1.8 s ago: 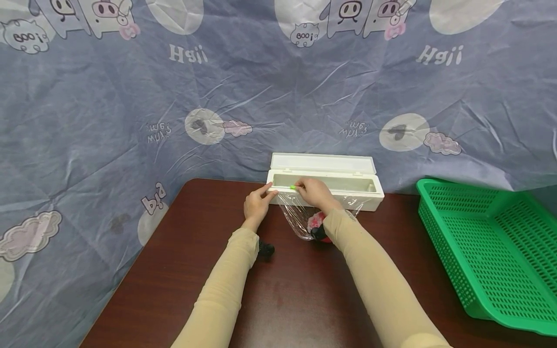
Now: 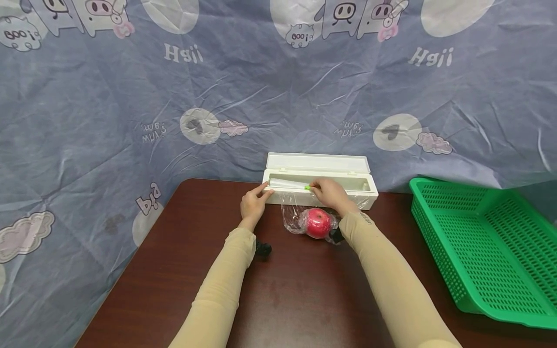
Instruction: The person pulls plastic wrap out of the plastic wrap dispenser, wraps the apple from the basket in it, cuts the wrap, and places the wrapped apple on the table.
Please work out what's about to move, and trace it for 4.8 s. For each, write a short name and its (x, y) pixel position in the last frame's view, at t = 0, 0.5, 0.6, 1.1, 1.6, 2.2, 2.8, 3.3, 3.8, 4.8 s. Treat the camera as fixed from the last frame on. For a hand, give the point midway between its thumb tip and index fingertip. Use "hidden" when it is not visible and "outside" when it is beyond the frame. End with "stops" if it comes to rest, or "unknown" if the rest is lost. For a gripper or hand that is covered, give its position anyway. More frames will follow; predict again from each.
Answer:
small green cutter slider: (308, 188) (310, 187) (310, 187) (312, 188) (320, 188) (335, 189) (342, 190) (348, 190) (350, 190) (368, 192)
right hand: (316, 188) (319, 189) (319, 189) (322, 188) (329, 189) (343, 190) (351, 191) (357, 191) (360, 192) (378, 192)

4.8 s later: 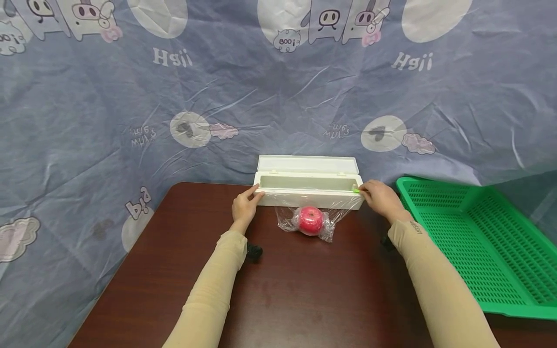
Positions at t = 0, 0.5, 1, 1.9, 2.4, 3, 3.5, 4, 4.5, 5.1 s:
left hand: (267, 188) (268, 188) (267, 187) (263, 186) (276, 191) (295, 201) (305, 209) (311, 217) (310, 219) (309, 223)
right hand: (367, 192) (371, 191) (370, 191) (370, 190) (364, 193) (350, 196) (335, 206) (326, 217) (322, 219) (322, 223)

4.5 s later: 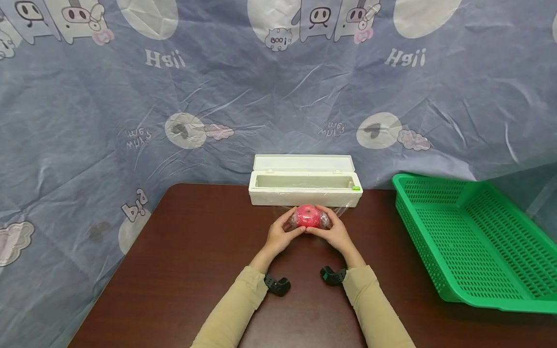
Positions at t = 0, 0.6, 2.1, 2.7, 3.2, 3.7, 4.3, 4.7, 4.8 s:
red apple: (307, 217) (307, 221) (306, 229) (303, 229) (302, 228) stops
sheet of clear plastic wrap: (310, 215) (310, 216) (307, 218) (305, 219) (304, 221) stops
left hand: (306, 218) (305, 222) (304, 229) (302, 229) (300, 228) (297, 227) (293, 222) stops
right hand: (318, 217) (318, 221) (316, 229) (315, 228) (313, 226) (312, 225) stops

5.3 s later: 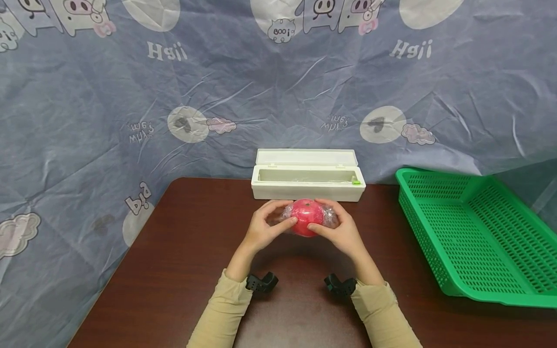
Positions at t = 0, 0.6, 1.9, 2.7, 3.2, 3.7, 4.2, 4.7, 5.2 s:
left hand: (300, 213) (305, 214) (277, 203) (283, 194) (314, 208) (307, 204) (303, 203) (311, 207) (307, 207)
right hand: (319, 213) (320, 214) (325, 213) (321, 215) (309, 220) (312, 218) (315, 215) (316, 216) (325, 213)

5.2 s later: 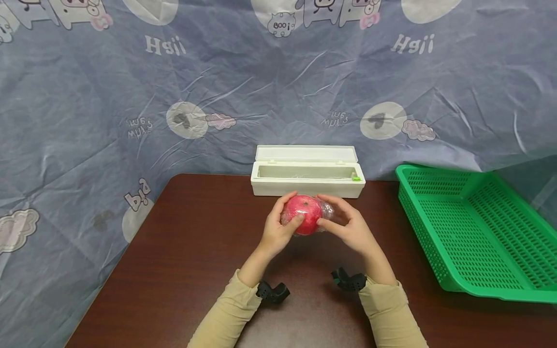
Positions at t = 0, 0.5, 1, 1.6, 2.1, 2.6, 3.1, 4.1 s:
red apple: (303, 214) (299, 211) (301, 213) (297, 211) (281, 201) (288, 205) (302, 214) (309, 218)
sheet of clear plastic wrap: (309, 213) (310, 211) (311, 213) (315, 210) (298, 200) (304, 204) (315, 214) (309, 218)
left hand: (307, 204) (303, 201) (305, 204) (301, 200) (282, 190) (289, 195) (307, 204) (314, 207)
right hand: (325, 210) (338, 204) (338, 204) (353, 199) (374, 190) (365, 192) (342, 195) (327, 198)

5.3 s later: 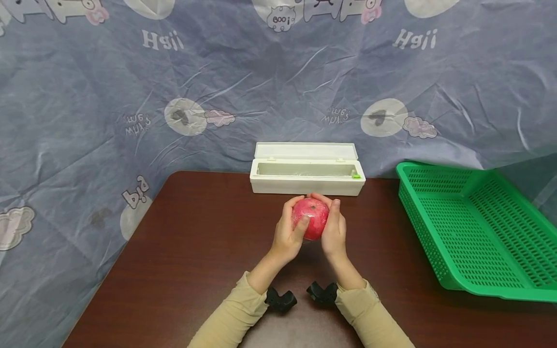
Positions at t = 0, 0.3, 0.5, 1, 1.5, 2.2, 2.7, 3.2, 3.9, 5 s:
red apple: (311, 217) (306, 215) (303, 213) (305, 214) (312, 209) (328, 201) (330, 200) (330, 202) (326, 206) (319, 207)
left hand: (313, 207) (307, 202) (303, 200) (302, 199) (309, 203) (306, 212) (300, 210) (296, 205) (295, 202) (299, 197)
right hand: (329, 197) (323, 196) (318, 200) (312, 206) (324, 200) (342, 191) (346, 188) (347, 188) (342, 192) (335, 193)

